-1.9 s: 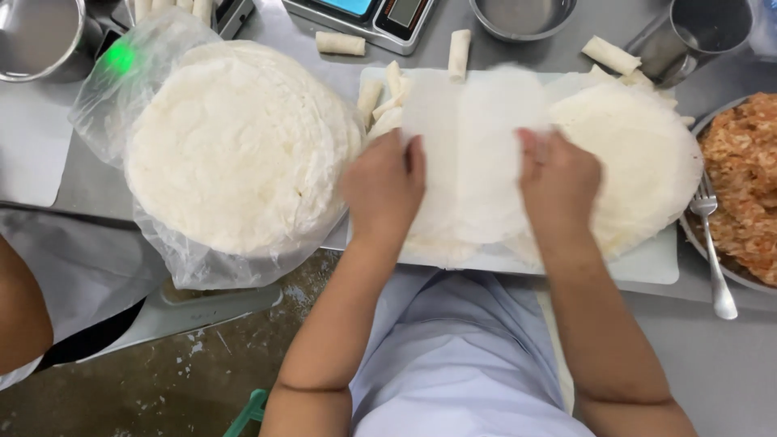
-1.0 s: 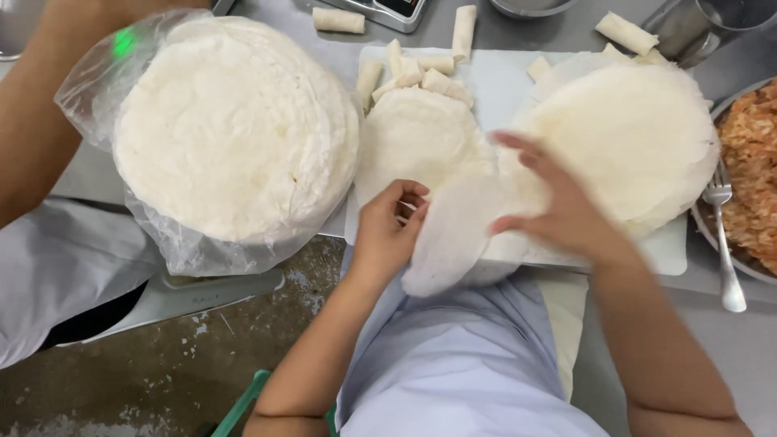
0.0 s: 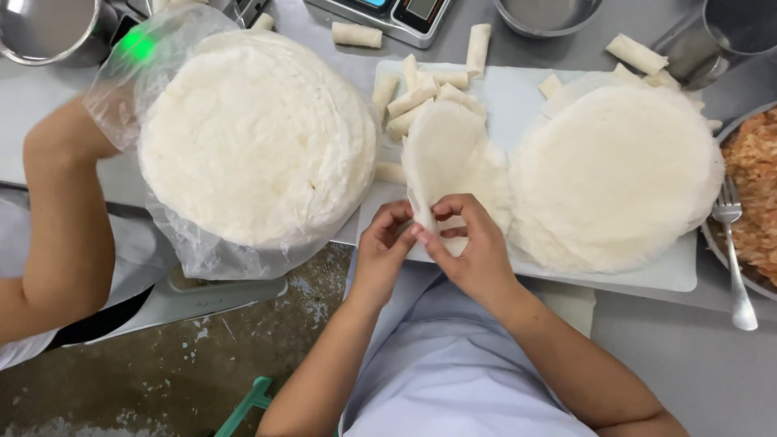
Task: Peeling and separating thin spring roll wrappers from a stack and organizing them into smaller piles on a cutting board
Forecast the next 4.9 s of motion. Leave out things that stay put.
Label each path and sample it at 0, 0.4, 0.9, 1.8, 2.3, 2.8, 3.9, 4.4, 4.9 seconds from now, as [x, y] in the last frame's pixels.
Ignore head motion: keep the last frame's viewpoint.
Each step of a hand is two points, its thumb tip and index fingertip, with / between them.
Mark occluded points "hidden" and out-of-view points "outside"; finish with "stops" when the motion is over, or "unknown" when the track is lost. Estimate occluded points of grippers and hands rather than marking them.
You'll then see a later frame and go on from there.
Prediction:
small stack of round wrappers: [452, 170] [449, 169] [454, 169] [452, 204] [513, 217] [428, 151] [459, 211] stops
thin round wrapper: hidden hidden hidden hidden [539, 263] [568, 198] [619, 164] stops
left hand: [421, 226]/[415, 207] [410, 208]/[422, 193] [432, 209]/[427, 188] [430, 203]/[419, 161] [429, 249]/[480, 193] [337, 189]/[319, 171] [398, 249]/[396, 238] [416, 249]/[400, 225] [413, 244]/[413, 212]
right hand: [420, 237]/[438, 211] [428, 230]/[448, 214] [441, 229]/[450, 212] [466, 233]/[458, 228] [562, 187]/[588, 200] [603, 168]/[632, 194] [408, 281]/[430, 249] [425, 262]/[427, 252] [450, 232]/[449, 203]

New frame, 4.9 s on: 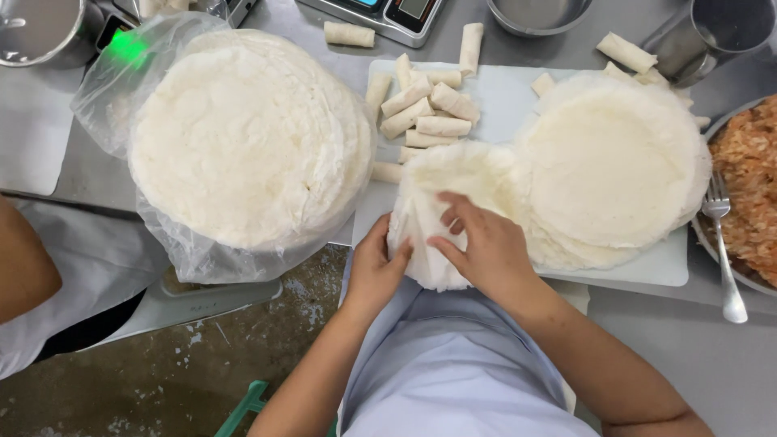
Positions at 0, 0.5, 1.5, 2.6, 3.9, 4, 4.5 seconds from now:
small stack of round wrappers: [456, 212] [440, 226] [427, 203] [428, 224] [479, 233] [481, 229] [462, 216]
thin round wrapper: hidden hidden [594, 136] [608, 165] stops
left hand: [410, 245]/[409, 214] [407, 235]/[401, 211] [369, 224]/[388, 211] [387, 221]/[391, 205] [457, 275]/[459, 234] [478, 291]/[462, 225] [446, 239]/[457, 211]
right hand: [446, 233]/[445, 203] [505, 175]/[515, 169] [709, 104]/[701, 106] [645, 129]/[696, 115] [506, 262]/[506, 282] [521, 250]/[522, 286] [494, 235]/[508, 242]

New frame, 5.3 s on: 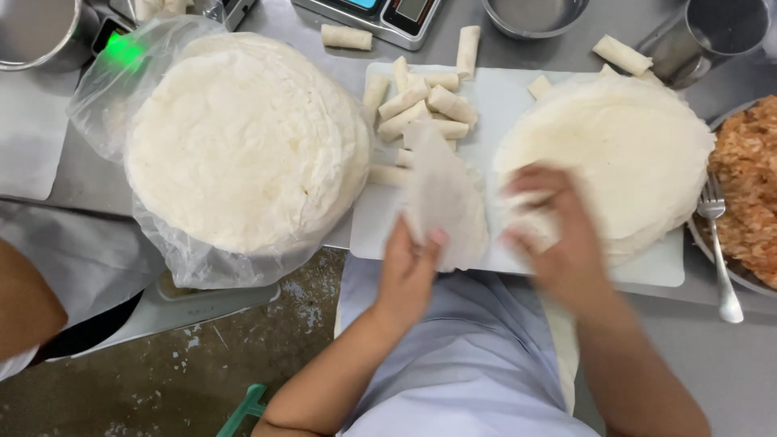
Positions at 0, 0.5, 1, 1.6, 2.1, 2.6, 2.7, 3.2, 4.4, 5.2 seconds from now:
small stack of round wrappers: [443, 200] [480, 202] [465, 234] [388, 164] [441, 193] [404, 211] [403, 211] [433, 214] hidden hidden
thin round wrapper: hidden hidden [493, 243] [601, 148] [601, 164] [594, 167] [594, 167] [594, 167] hidden hidden
left hand: [441, 231]/[430, 187] [500, 263]/[472, 189] [424, 229]/[450, 220] [294, 167]/[311, 170] [396, 174]/[406, 177] [509, 214]/[506, 195] [503, 221]/[506, 220] [399, 194]/[401, 204] [330, 214]/[290, 156] [342, 216]/[330, 189]
right hand: [512, 234]/[530, 182] [518, 225]/[497, 234] [525, 235]/[522, 232] [701, 152]/[695, 151] [553, 187]/[554, 174] [572, 195]/[538, 170] [571, 197]/[537, 169] [492, 255]/[517, 162] [556, 150]/[593, 108] [455, 156]/[484, 114]

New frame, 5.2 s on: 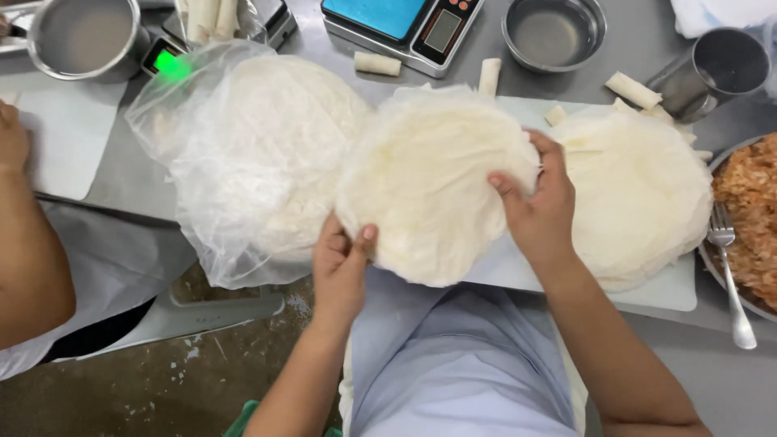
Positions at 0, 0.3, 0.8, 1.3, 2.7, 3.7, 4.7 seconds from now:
small stack of round wrappers: [437, 185] [452, 202] [455, 218] [453, 227] [438, 217] [448, 231] [441, 226]
thin round wrapper: hidden hidden [449, 255] [443, 237] [472, 241] [614, 198] [612, 191]
left hand: [372, 228]/[360, 202] [398, 239]/[410, 217] [416, 252]/[418, 261] [424, 245]/[401, 215] [381, 218]/[387, 205] [393, 251]/[391, 283] [428, 292]/[411, 270]
right hand: [486, 175]/[516, 138] [426, 264]/[442, 232] [452, 246]/[446, 236] [456, 219]/[462, 211] [529, 189]/[547, 187] [642, 176]/[688, 146] [437, 275]/[443, 272]

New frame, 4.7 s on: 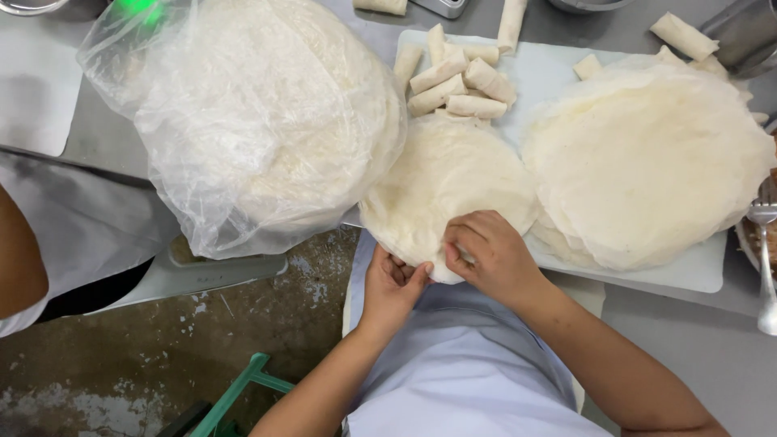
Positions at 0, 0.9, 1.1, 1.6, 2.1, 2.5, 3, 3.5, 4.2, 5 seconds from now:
small stack of round wrappers: [447, 194] [453, 230] [450, 268] [441, 199] [438, 207] [454, 199] [463, 206] [453, 214] [455, 200] [456, 214]
thin round wrapper: hidden [445, 252] [523, 221] [649, 163] [649, 163] [649, 163] [649, 163] [649, 163] hidden hidden
thin round wrapper: hidden hidden hidden hidden [462, 179] [461, 183] [494, 193] [477, 195] [663, 162] [643, 162]
left hand: [430, 264]/[412, 240] [419, 251]/[419, 233] [403, 257]/[411, 235] [388, 213]/[402, 205] [396, 225]/[425, 230] [403, 215]/[424, 202] [411, 218]/[414, 184] [425, 220]/[429, 203] [429, 255]/[417, 206] [415, 222]/[417, 197]
right hand: [441, 247]/[447, 244] [460, 218]/[453, 213] [564, 153]/[542, 147] [549, 192]/[573, 173] [480, 190]/[492, 194] [448, 206]/[471, 188] [520, 198]/[505, 165] [504, 202]/[486, 175] [739, 129]/[770, 114] [503, 203]/[493, 180]

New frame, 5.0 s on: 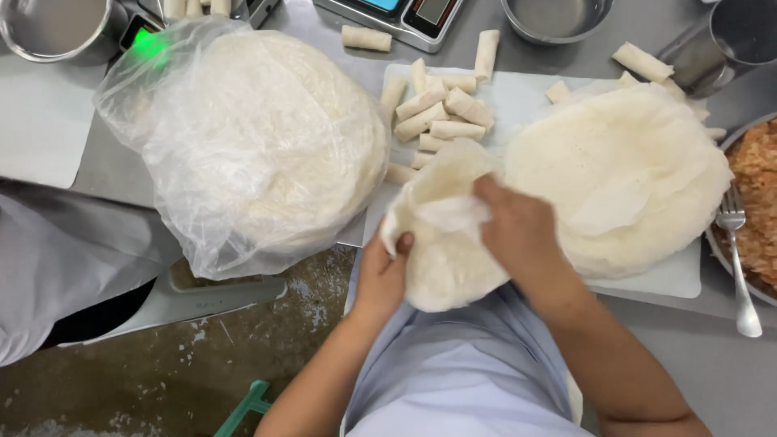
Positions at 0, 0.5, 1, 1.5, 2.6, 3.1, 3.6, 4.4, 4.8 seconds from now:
small stack of round wrappers: [447, 231] [451, 266] [456, 203] [462, 228] [472, 232] [484, 225] [458, 193] [423, 211] [381, 290]
thin round wrapper: [455, 215] [633, 153] [624, 164] [624, 164] [624, 164] [624, 164] [624, 164] hidden hidden
thin round wrapper: hidden hidden hidden hidden hidden hidden [565, 173] [622, 173] [624, 174]
left hand: [407, 239]/[409, 216] [410, 268]/[424, 242] [392, 261]/[383, 239] [401, 240]/[384, 217] [422, 258]/[422, 268] [435, 259]/[436, 263] [383, 227]/[388, 218] [376, 238]/[362, 224] [336, 302]/[343, 273]
right hand: [490, 219]/[479, 197] [669, 147]/[741, 112] [448, 260]/[445, 249] [440, 291]/[439, 280] [441, 273]/[456, 264] [475, 261]/[483, 257] [572, 192]/[578, 211] [566, 180]/[581, 148] [538, 201]/[566, 140]

